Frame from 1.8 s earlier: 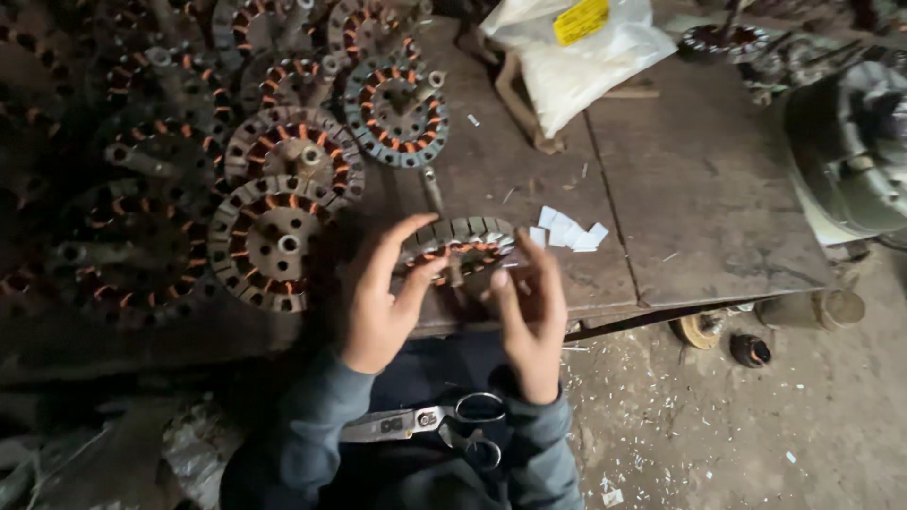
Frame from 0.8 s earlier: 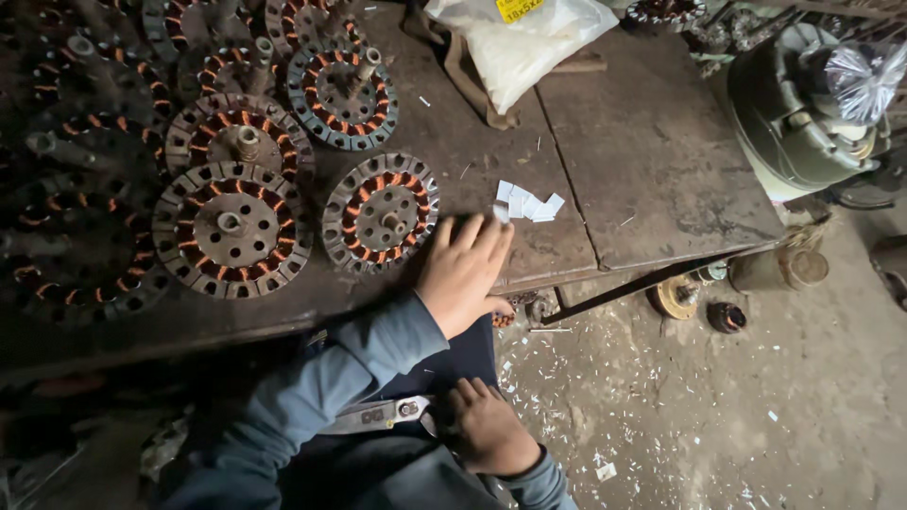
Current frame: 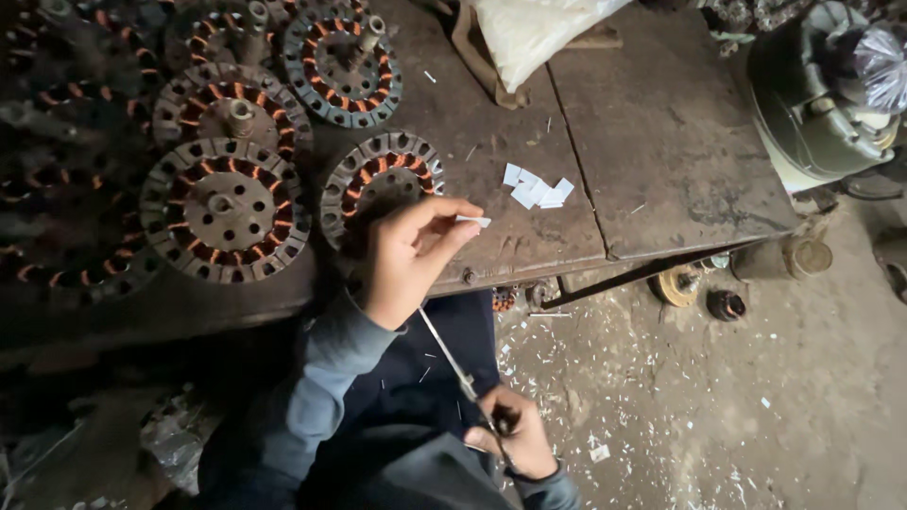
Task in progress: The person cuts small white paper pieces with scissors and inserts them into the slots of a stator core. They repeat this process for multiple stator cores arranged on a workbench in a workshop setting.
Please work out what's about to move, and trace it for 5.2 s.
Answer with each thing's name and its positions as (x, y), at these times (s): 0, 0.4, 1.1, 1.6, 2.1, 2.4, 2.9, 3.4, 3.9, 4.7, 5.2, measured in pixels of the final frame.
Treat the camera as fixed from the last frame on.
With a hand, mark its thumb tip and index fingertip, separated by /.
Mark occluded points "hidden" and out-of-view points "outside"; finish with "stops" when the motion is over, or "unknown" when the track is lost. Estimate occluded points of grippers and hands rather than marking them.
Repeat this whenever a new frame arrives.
large metal scissors: (466, 384) (480, 349) (484, 305) (486, 296) (492, 301) (490, 307) (467, 351) (471, 356) (477, 353) stops
small white paper piece: (475, 221) (475, 241) (484, 260) (486, 264) (489, 265) (484, 260) (488, 259) (488, 261) (493, 262) (485, 258) (495, 263)
left hand: (473, 231)/(477, 215) (476, 253)/(480, 234) (473, 268)/(481, 252) (478, 271)/(488, 254) (492, 269)/(490, 258) (495, 271)/(494, 257) (478, 258)/(488, 251) (479, 263)/(472, 257) (486, 273)/(486, 257) (483, 270)/(493, 247) (487, 273)/(490, 254)
right hand: (472, 440)/(492, 426) (453, 412)/(469, 382) (461, 352)/(471, 333) (448, 342)/(471, 308) (459, 345)/(472, 345) (441, 359)/(461, 353) (419, 401)/(439, 389) (429, 404)/(448, 396) (440, 389)/(460, 393) stops

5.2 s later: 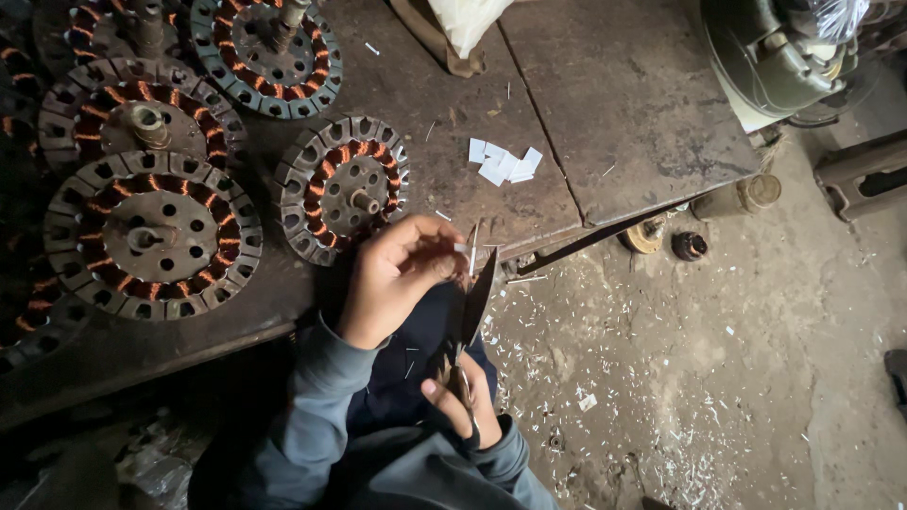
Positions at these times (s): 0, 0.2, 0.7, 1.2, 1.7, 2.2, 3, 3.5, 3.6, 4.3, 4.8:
round stator core with copper windings and shaft: (344, 188) (344, 188) (344, 188) (344, 188) (344, 188) (344, 188) (333, 187) (371, 222) (374, 222) (347, 229) (356, 254)
large metal scissors: (458, 348) (460, 344) (455, 365) (391, 410) (375, 406) stops
small white paper piece: (462, 249) (467, 254) (407, 286) (392, 331) (415, 343) (408, 344) (322, 120) (335, 160) (338, 169) (358, 233) hidden
left hand: (455, 263)/(455, 242) (460, 265)/(458, 246) (399, 295)/(389, 265) (383, 349)/(384, 328) (405, 353)/(406, 353) (403, 348)/(386, 359) (296, 148)/(285, 104) (348, 237)/(352, 190) (353, 244)/(359, 194) (355, 251)/(317, 198) (349, 266)/(321, 230)
right hand: (426, 385)/(440, 381) (428, 378)/(444, 379) (455, 401)/(475, 399) (453, 422)/(425, 375) (429, 349)/(429, 339) (415, 349)/(409, 344) (332, 137)/(351, 143) (395, 225)/(404, 218) (405, 232)/(409, 218) (391, 237)/(399, 190) (389, 256)/(395, 219)

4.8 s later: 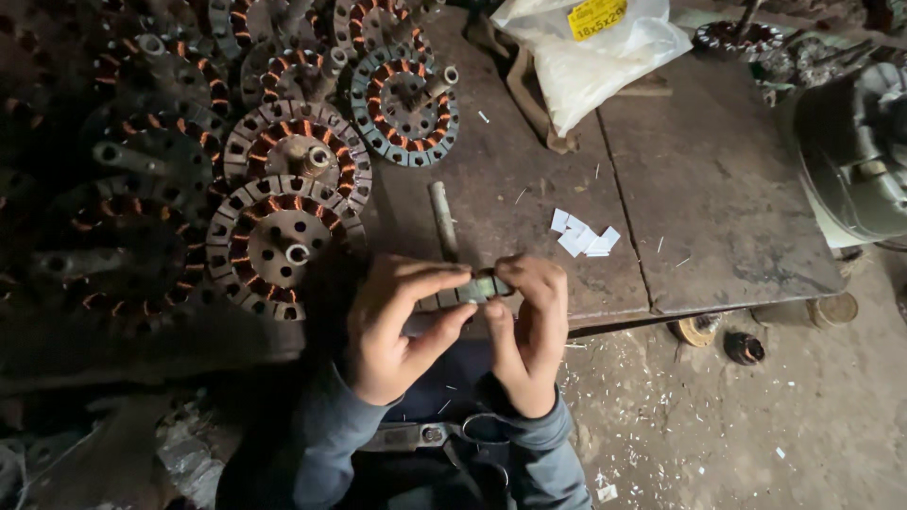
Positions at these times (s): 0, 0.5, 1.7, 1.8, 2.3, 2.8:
round stator core with copper windings and shaft: (456, 295) (471, 346) (457, 266) (459, 264) (466, 281) (447, 235)
left hand: (469, 305)/(460, 271) (484, 357)/(480, 316) (470, 275)/(476, 242) (471, 275)/(476, 243) (473, 293)/(474, 256) (439, 200)/(442, 169)
right hand: (494, 303)/(509, 273) (507, 344)/(524, 320) (492, 261)/(506, 228) (493, 261)/(505, 230) (493, 281)/(508, 251) (534, 323)/(545, 291)

